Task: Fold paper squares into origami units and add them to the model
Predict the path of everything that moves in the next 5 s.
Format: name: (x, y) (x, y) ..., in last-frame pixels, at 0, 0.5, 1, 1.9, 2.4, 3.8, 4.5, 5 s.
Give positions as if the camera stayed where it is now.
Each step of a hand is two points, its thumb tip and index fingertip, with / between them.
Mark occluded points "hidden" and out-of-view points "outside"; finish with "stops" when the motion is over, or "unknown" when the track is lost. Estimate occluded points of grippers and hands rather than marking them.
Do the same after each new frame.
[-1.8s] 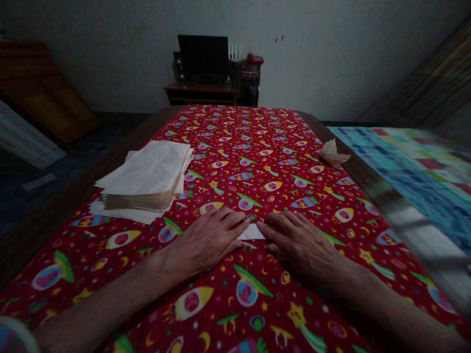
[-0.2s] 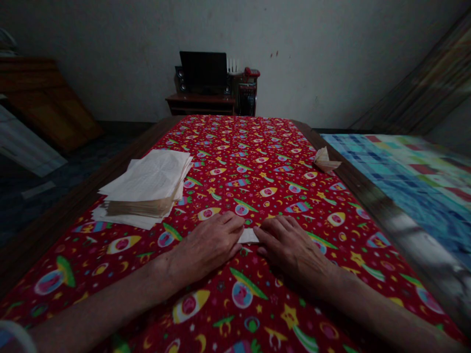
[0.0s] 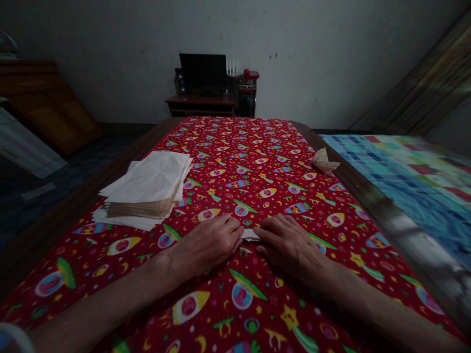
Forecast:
folded paper origami unit: (249, 234) (247, 224) (247, 210) (247, 217) (246, 218) (252, 238) (256, 233) (253, 222)
left hand: (240, 239)/(238, 240) (240, 226)/(233, 229) (229, 211)/(233, 212) (238, 213)/(241, 221) (239, 211)/(235, 196) (242, 231)/(253, 219) (247, 216)/(252, 210) (249, 219)/(249, 204)
right hand: (258, 245)/(256, 240) (257, 225)/(267, 232) (266, 217)/(266, 223) (262, 219)/(258, 225) (263, 226)/(261, 228) (260, 226)/(264, 239) (263, 220)/(265, 233) (264, 228)/(258, 228)

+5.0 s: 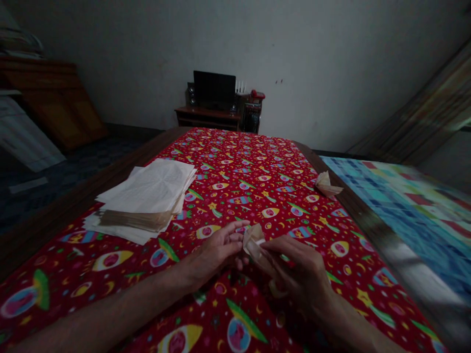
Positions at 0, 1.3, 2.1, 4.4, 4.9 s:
folded paper origami unit: (256, 245) (326, 185) (329, 182) stops
left hand: (253, 242)/(252, 223) (250, 246)/(253, 235) (248, 244)/(255, 242) (225, 229)/(242, 225) (165, 213)/(168, 195)
right hand: (268, 253)/(261, 253) (331, 181)/(328, 182) (341, 176)/(338, 176) unknown

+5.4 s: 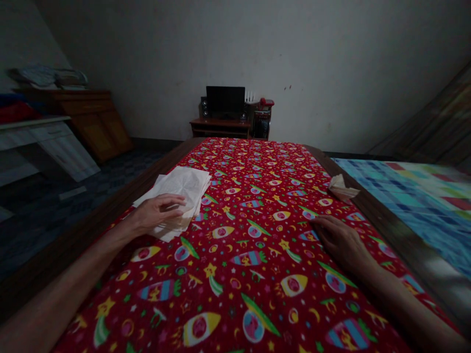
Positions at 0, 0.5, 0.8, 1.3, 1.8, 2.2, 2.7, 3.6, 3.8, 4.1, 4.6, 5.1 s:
creased white paper square: (179, 189) (192, 186) (247, 216) (264, 230) (262, 235) (262, 239) (265, 229) stops
left hand: (185, 211)/(184, 207) (202, 211)/(203, 211) (255, 243)/(247, 251) (266, 276)/(273, 252) (235, 255)/(249, 256) (234, 259)/(249, 255) (238, 233)/(233, 244) (236, 230)/(243, 219) (244, 232)/(249, 229) (262, 267)/(275, 247) stops
right hand: (315, 228)/(309, 223) (315, 228)/(309, 224) (304, 237)/(300, 220) (295, 255)/(284, 256) (296, 260)/(287, 256) (296, 261)/(280, 257) (288, 242)/(291, 256) (282, 238)/(290, 250) (283, 238)/(290, 249) (283, 238)/(291, 249) (283, 229)/(290, 243) (284, 230)/(291, 243)

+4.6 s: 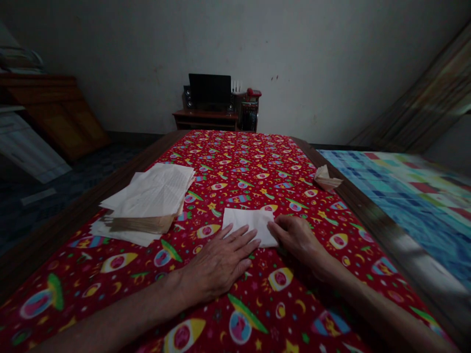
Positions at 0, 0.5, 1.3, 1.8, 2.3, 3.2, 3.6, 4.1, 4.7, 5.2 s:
creased white paper square: (249, 227) (249, 227) (249, 224) (249, 227) (250, 227) (249, 228) (249, 226) (249, 228) (250, 226) (245, 217)
left hand: (249, 263)/(262, 244) (248, 263)/(262, 245) (249, 263)/(263, 246) (232, 263)/(248, 246) (241, 254)/(250, 239) (236, 241)/(237, 216) (229, 253)/(243, 236) (225, 248)/(233, 246) (231, 246)/(236, 242) (231, 224)/(232, 222)
right hand: (270, 223)/(277, 237) (271, 224)/(278, 236) (258, 272)/(251, 240) (273, 279)/(262, 245) (269, 259)/(262, 249) (266, 243)/(263, 218) (272, 257)/(252, 239) (268, 260)/(259, 254) (265, 258)/(254, 248) (274, 232)/(269, 235)

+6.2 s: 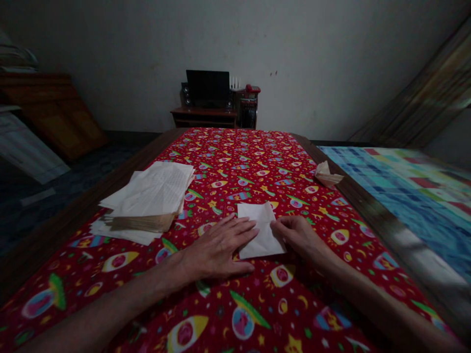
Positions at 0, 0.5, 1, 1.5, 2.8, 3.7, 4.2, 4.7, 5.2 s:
creased white paper square: (261, 229) (260, 229) (259, 229) (257, 216) stops
left hand: (251, 271)/(260, 232) (245, 255)/(256, 235) (246, 267)/(257, 223) (241, 230)/(247, 228) (252, 231)/(262, 223) (256, 237)/(261, 224) (239, 240)/(248, 227) (246, 227)/(245, 228) (250, 232)/(257, 218)
right hand: (272, 222)/(278, 237) (286, 245)/(266, 241) (286, 244)/(268, 237) (280, 230)/(270, 231) (270, 216)/(278, 227) (267, 248)/(259, 226) (280, 246)/(268, 229) (265, 237)/(260, 220) (263, 231)/(261, 211)

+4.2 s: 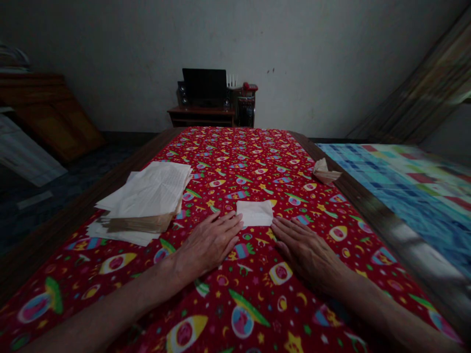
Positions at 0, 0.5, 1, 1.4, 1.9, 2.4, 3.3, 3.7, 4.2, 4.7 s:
creased white paper square: (255, 213) (253, 213) (254, 213) (255, 214) (256, 213) (258, 214) (252, 232) (251, 221) stops
left hand: (237, 239)/(247, 225) (245, 226)/(244, 227) (249, 231)/(255, 216) (245, 236)/(251, 218) (241, 234)/(247, 226) (239, 227)/(256, 213) (252, 252)/(250, 255) (244, 239)/(239, 247) (241, 239)/(234, 247) (244, 241)/(249, 236)
right hand: (279, 244)/(267, 227) (263, 236)/(259, 218) (261, 230)/(259, 209) (270, 237)/(266, 216) (274, 223)/(275, 211) (278, 220)/(278, 222) (271, 245)/(269, 251) (271, 237)/(267, 240) stops

